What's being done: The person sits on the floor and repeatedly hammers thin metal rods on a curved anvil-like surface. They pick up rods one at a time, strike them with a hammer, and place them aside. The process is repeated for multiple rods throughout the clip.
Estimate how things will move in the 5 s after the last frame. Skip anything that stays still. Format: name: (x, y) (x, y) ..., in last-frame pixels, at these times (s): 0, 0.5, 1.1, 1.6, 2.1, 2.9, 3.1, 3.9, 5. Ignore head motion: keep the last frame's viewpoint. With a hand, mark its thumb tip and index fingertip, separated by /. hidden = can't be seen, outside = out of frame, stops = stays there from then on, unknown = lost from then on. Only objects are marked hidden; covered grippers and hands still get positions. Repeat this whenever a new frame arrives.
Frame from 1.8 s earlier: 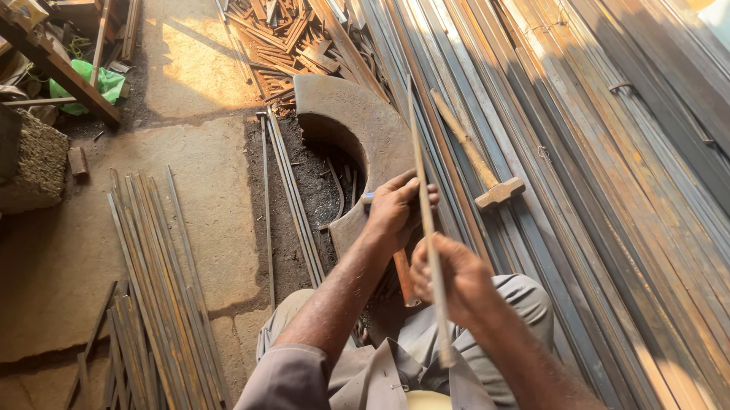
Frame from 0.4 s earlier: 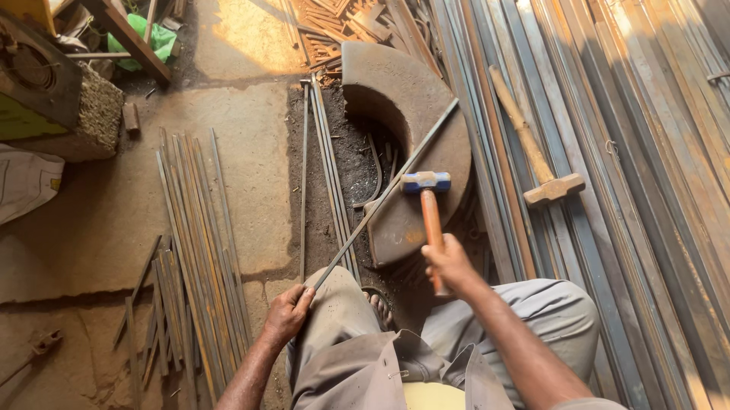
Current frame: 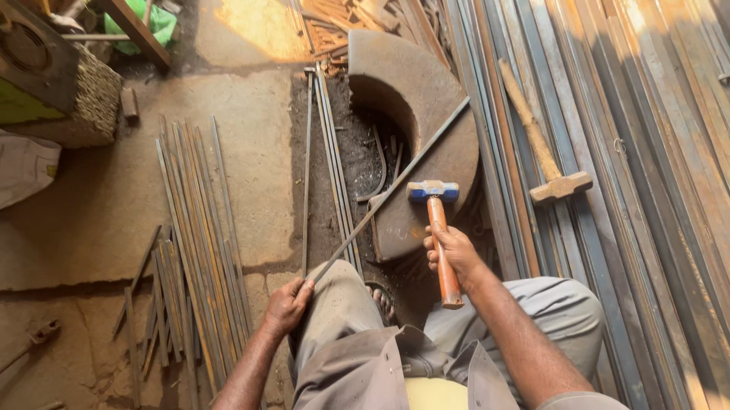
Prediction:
blue-headed hammer with orange handle: (437, 219) (454, 165) (425, 182) (427, 175) (420, 214) (401, 219) (401, 219) (401, 219) (424, 216)
thin square metal rod: (388, 192) (386, 195) (370, 212) (357, 222) (380, 176) (486, 193) (492, 192) (472, 200) (367, 210)
left hand: (316, 274)/(313, 284) (318, 276)/(310, 290) (298, 293)/(288, 307) (282, 311)/(275, 325) (308, 262)/(307, 259) (479, 186)/(498, 190) (476, 176)/(492, 180) (459, 179)/(484, 177) (290, 302)/(288, 321)
right hand: (435, 223)/(429, 230) (443, 189)/(456, 179) (421, 199)/(435, 193) (418, 201)/(429, 202) (410, 220)/(422, 216) (512, 270)/(468, 259) (528, 259)/(474, 240) (503, 254)/(467, 266) (421, 213)/(417, 226)

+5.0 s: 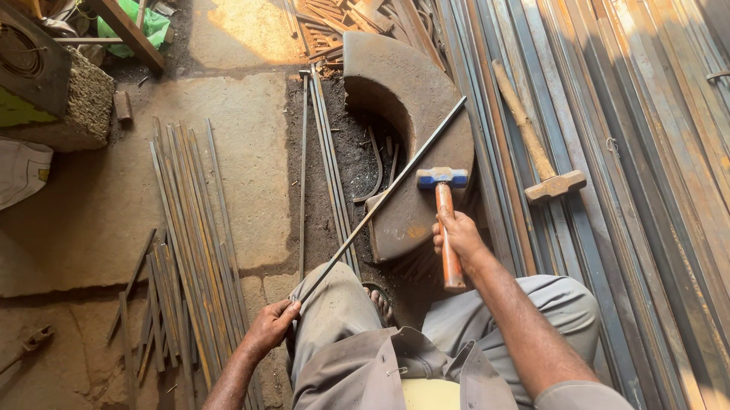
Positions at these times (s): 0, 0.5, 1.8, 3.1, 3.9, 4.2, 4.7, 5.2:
blue-headed hammer with orange handle: (444, 204) (433, 186) (434, 212) stops
thin square metal rod: (382, 200) (382, 205) (523, 167) (445, 188) hidden hidden hidden hidden
left hand: (306, 296)/(303, 316) (304, 300)/(304, 315) (507, 146)/(529, 150) (443, 200)/(449, 218) (257, 321)/(254, 329) (281, 298)/(274, 302) (295, 307)/(285, 315) (308, 240)/(301, 250)
right hand: (439, 202)/(435, 216) (431, 194)/(445, 184) (551, 218)/(513, 216) (443, 264)/(428, 272) (425, 299)/(426, 286) (423, 305)/(425, 292) (431, 303)/(433, 292) (512, 287)/(518, 272)

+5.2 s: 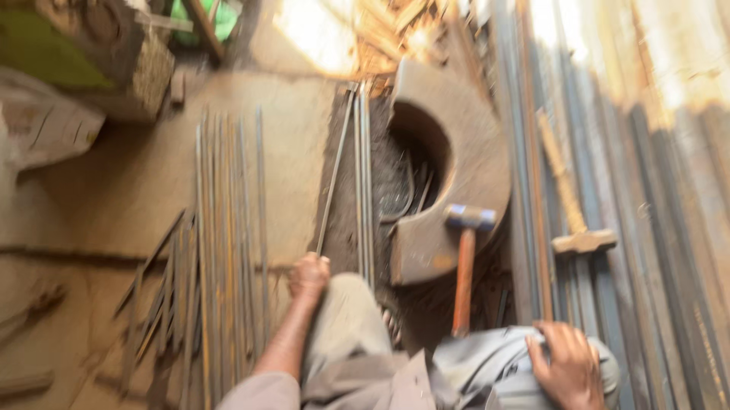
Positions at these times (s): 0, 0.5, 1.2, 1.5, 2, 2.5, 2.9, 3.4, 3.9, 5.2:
left hand: (330, 250)/(321, 257) (377, 256)/(376, 258) (373, 283)/(361, 265) (305, 303)/(301, 291) (267, 342)/(269, 332) (356, 279)/(342, 271) (369, 265)/(366, 264) (366, 261)/(358, 256) (369, 244)/(358, 244) (372, 250)/(353, 238)
right hand: (525, 336)/(533, 322) (510, 330)/(526, 325) (379, 361)/(385, 350) (380, 380)/(388, 368) (384, 365)/(402, 372) (428, 371)/(427, 351) (530, 388)/(545, 377) (526, 385)/(541, 378) (530, 386)/(542, 377) (508, 363)/(526, 347)

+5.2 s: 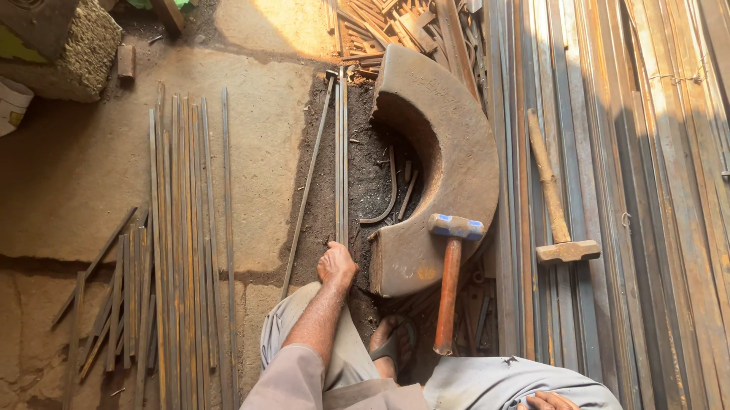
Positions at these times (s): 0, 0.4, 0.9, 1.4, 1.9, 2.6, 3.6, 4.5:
small bunch of thin grey metal rods: (341, 182) (342, 182) (345, 295) stops
left hand: (357, 259)/(335, 246) (354, 250)/(341, 240) (350, 259)/(331, 251) (256, 341)/(274, 344) outside/(235, 409) (217, 323)/(222, 300) (269, 315)/(249, 306) (113, 384)/(151, 367)
right hand: (495, 383)/(515, 367) (494, 382)/(514, 365) (515, 398)/(527, 392) (535, 363)/(541, 352) (522, 367)/(527, 358) outside (581, 408)/(584, 400) (576, 392)/(581, 371)

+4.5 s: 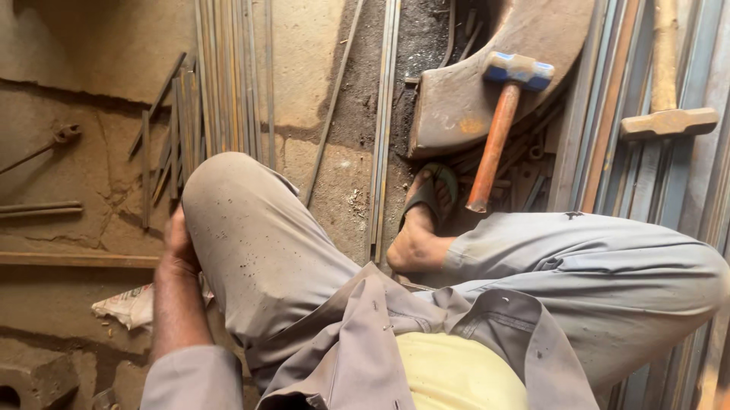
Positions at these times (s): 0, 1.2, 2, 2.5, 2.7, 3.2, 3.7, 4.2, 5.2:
blue-headed hammer with orange handle: (506, 108) (506, 108) (506, 108) (506, 108) (506, 108) (506, 108) (506, 108) (504, 142) outside
thin rusty square metal rod: hidden (399, 79) (437, 82) (485, 16) (492, 3) (414, 110) (409, 90) (347, 161) (338, 156)
left hand: (176, 181)/(209, 182) (258, 186)/(225, 163) (260, 180)/(229, 156) (401, 170)/(399, 166) (415, 139)/(415, 163) (319, 266)/(317, 266) (307, 175)/(305, 193) (231, 205)/(218, 221) (235, 186)/(210, 209)
right hand: (650, 236)/(665, 215) (377, 198)/(382, 197) (426, 116)/(411, 139) (419, 113)/(401, 138) (418, 106)/(400, 126) (401, 108)/(391, 118) (445, 145)/(453, 135) (479, 176)/(481, 181) (553, 91)/(574, 79)

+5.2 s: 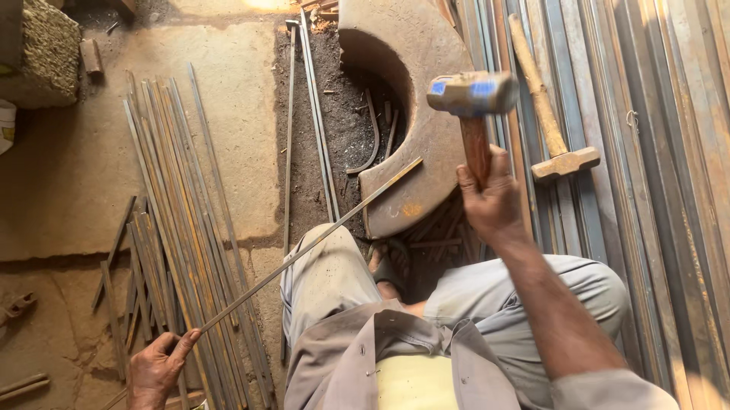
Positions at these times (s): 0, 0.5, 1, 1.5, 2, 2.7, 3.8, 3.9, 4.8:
blue-headed hammer with orange handle: (474, 130) (513, 113) (459, 175) (466, 190) (466, 190) (466, 190) (436, 191) (437, 191) (468, 112)
thin rusty square metal rod: (299, 255) (304, 249) (316, 236) (401, 135) (476, 183) (556, 154) (352, 203) (354, 201) (347, 211)
left hand: (205, 318)/(184, 347) (209, 317)/(206, 341) (225, 292)/(221, 297) (333, 228)/(332, 238) (477, 169)/(487, 176) (534, 123)/(551, 128) (269, 295)/(270, 313) (268, 294)/(263, 315) (266, 307)/(265, 310)
right hand: (462, 170)/(476, 157) (484, 163)/(496, 153) (433, 198)/(442, 203) (441, 233)/(454, 218) (490, 244)/(462, 254) (596, 200)/(544, 198) (431, 221)/(434, 229) (441, 209)/(434, 217) (460, 162)/(469, 154)

